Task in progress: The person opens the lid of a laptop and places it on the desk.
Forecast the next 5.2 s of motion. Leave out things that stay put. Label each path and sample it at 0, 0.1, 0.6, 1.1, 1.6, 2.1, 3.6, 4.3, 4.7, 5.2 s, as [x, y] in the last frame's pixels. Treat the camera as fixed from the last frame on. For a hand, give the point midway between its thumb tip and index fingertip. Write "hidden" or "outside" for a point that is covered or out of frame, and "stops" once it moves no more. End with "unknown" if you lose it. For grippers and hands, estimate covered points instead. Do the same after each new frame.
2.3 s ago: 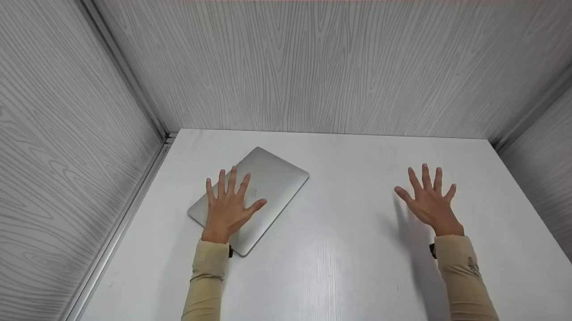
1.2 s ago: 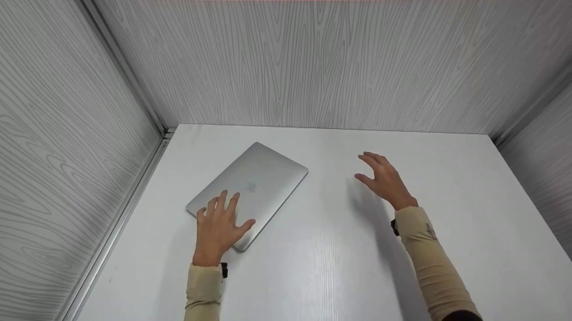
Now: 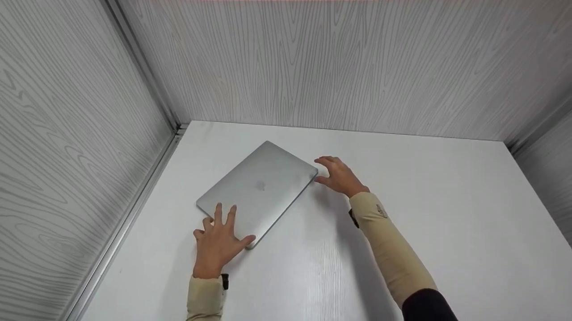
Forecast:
silver laptop: [257, 193] [257, 193] [258, 192] [258, 192] [257, 192] [257, 193] [260, 192] [267, 190] [276, 189] [283, 186]
left hand: [241, 218] [241, 219] [241, 226] [243, 228] [242, 229] [243, 229] [244, 227] [248, 224] [254, 222] [259, 220]
right hand: [311, 166] [309, 167] [305, 173] [299, 179] [294, 178] [295, 178] [298, 179] [305, 182] [312, 183] [319, 184]

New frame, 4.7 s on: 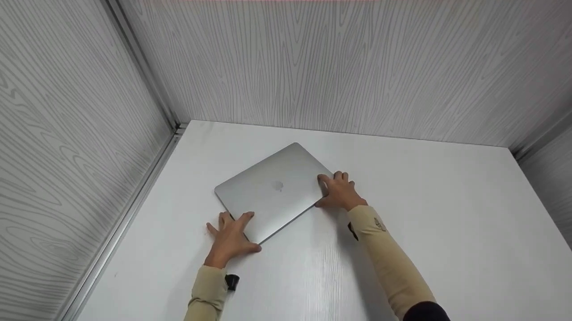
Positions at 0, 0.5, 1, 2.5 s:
silver laptop: [276, 193] [284, 190] [293, 190] [315, 191]
left hand: [254, 226] [259, 224] [264, 222] [278, 217]
right hand: [314, 186] [320, 188] [329, 190] [350, 200]

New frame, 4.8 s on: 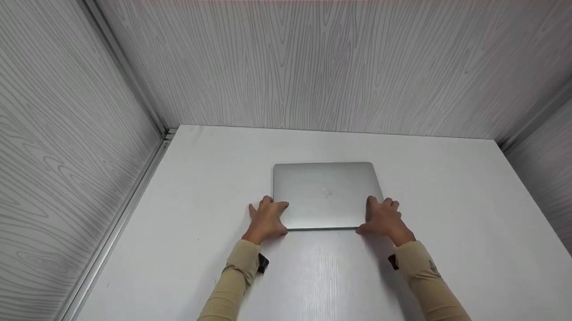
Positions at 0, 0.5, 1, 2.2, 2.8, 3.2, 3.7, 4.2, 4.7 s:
right hand: [359, 211] [367, 219] [357, 215] [342, 216] [340, 214] [339, 210] [344, 211] stops

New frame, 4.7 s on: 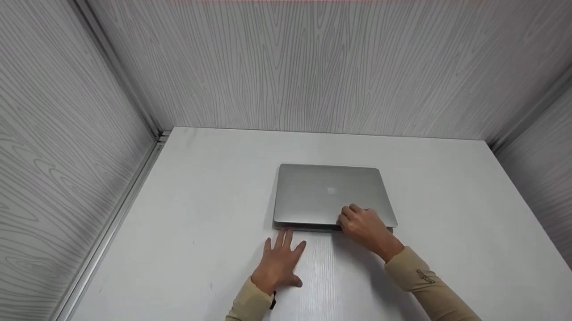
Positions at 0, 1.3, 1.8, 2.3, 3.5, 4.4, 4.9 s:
right hand: [338, 216] [383, 216] [386, 216] [389, 212] [388, 202] [387, 196] [389, 184]

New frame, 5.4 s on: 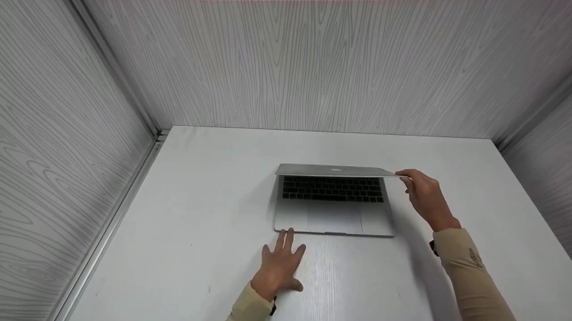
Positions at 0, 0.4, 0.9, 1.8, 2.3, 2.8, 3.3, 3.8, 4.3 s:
silver laptop: [333, 198] [333, 198] [333, 196] [333, 190] [333, 186] [333, 183] stops
right hand: [396, 173] [396, 165] [397, 157] [395, 143] [394, 136] [393, 131] [392, 126] [391, 130] [388, 130]

